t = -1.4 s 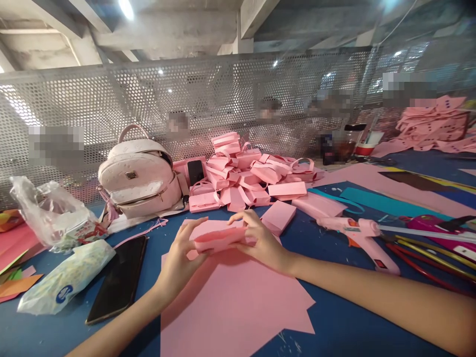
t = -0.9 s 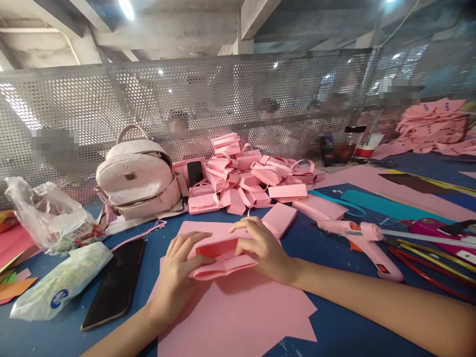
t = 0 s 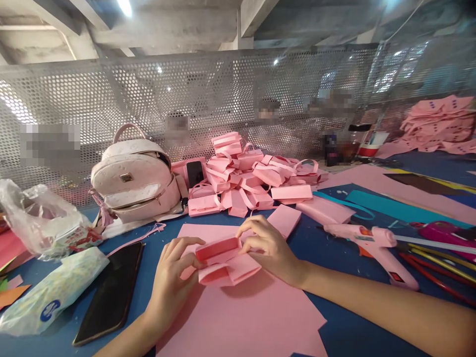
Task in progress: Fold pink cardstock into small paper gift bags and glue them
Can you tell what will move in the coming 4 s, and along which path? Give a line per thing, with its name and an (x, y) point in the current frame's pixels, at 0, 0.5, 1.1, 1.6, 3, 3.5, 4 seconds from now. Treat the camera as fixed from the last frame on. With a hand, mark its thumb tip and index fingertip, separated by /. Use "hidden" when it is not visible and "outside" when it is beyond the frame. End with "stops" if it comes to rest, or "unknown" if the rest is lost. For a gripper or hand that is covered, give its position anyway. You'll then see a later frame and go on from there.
folded pink cardstock bag: (225, 262) (229, 264) (236, 262) (239, 262) (223, 283) (228, 316) (229, 272)
left hand: (199, 261)/(202, 272) (199, 263)/(206, 272) (215, 283)/(220, 267) (220, 294)/(208, 233) (217, 268)/(212, 250) (217, 320)/(227, 301) (197, 246)/(200, 235)
right hand: (241, 245)/(245, 257) (247, 246)/(240, 255) (245, 244)/(237, 248) (246, 236)/(243, 245) (232, 260)/(250, 264) (241, 327)/(228, 309) (238, 272)/(232, 268)

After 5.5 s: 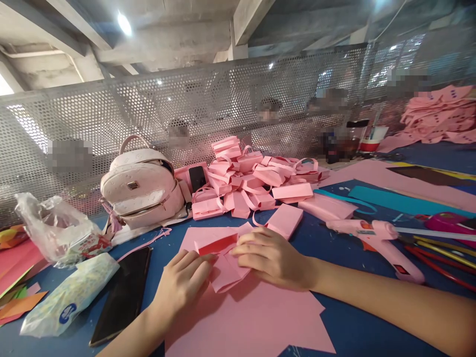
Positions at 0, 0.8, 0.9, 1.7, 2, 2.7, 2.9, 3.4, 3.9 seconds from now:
folded pink cardstock bag: (225, 262) (225, 254) (225, 249) stops
left hand: (211, 267)/(218, 265) (206, 267)/(209, 264) (204, 263)/(207, 261) (214, 269)/(219, 259) (212, 266)/(219, 258) (219, 260)/(227, 265) (220, 262)/(229, 268) (213, 267)/(215, 276) (207, 269)/(209, 278)
right hand: (246, 260)/(237, 264) (248, 246)/(236, 255) (242, 244)/(241, 250) (237, 265)/(232, 254) (237, 259)/(232, 256) (227, 262)/(230, 264) (228, 258)/(233, 266) (236, 253)/(242, 259) (242, 251)/(244, 255)

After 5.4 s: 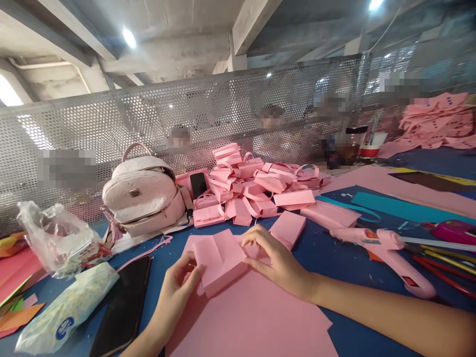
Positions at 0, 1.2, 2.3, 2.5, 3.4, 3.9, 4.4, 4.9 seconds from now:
folded pink cardstock bag: (222, 262) (221, 285) (232, 285) (233, 285) (233, 283) (239, 274) (231, 285) (236, 294)
right hand: (245, 255)/(244, 249) (243, 333)/(229, 244) (252, 348)/(237, 233) (251, 336)/(237, 235) (237, 301)/(220, 252) (245, 274)/(225, 262) (239, 266)/(239, 273) (239, 269)/(258, 273)

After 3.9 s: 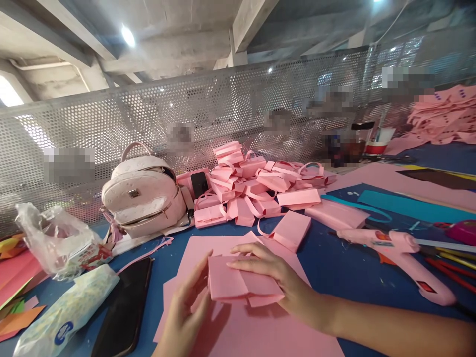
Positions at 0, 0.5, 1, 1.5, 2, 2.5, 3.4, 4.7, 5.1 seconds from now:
folded pink cardstock bag: (242, 280) (234, 291) (239, 300) (244, 334) (245, 337) (242, 338) (241, 333) (232, 312) (238, 304)
left hand: (212, 281)/(210, 251) (214, 282)/(223, 279) (222, 283)/(224, 295) (225, 328)/(221, 330) (227, 327)/(237, 332) (223, 324)/(236, 325) (203, 348)/(218, 344) (214, 304)/(226, 299) (209, 285)/(218, 264)
right hand: (248, 280)/(227, 267) (242, 270)/(242, 278) (242, 273)/(262, 278) (248, 324)/(258, 313) (245, 324)/(242, 327) (277, 298)/(255, 322) (283, 301)/(265, 332) (255, 290)/(253, 310) (256, 265)/(238, 266)

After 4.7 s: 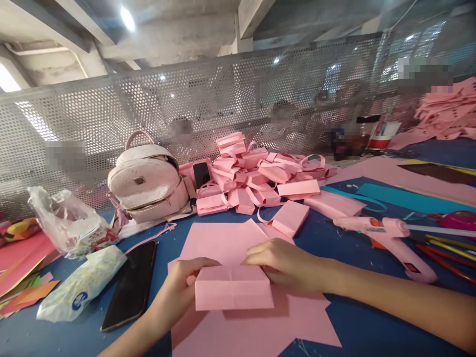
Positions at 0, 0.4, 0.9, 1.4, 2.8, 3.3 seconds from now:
folded pink cardstock bag: (233, 286) (238, 277) (237, 274) (232, 274) (233, 287) (230, 283)
left hand: (217, 278)/(227, 274) (212, 261)/(220, 245) (231, 295)/(228, 255) (219, 282)/(215, 240) (228, 319)/(247, 291) (210, 277)/(219, 261)
right hand: (255, 267)/(252, 284) (257, 244)/(240, 246) (258, 238)/(239, 243) (254, 252)/(230, 254) (249, 264)/(225, 249) (258, 277)/(228, 248)

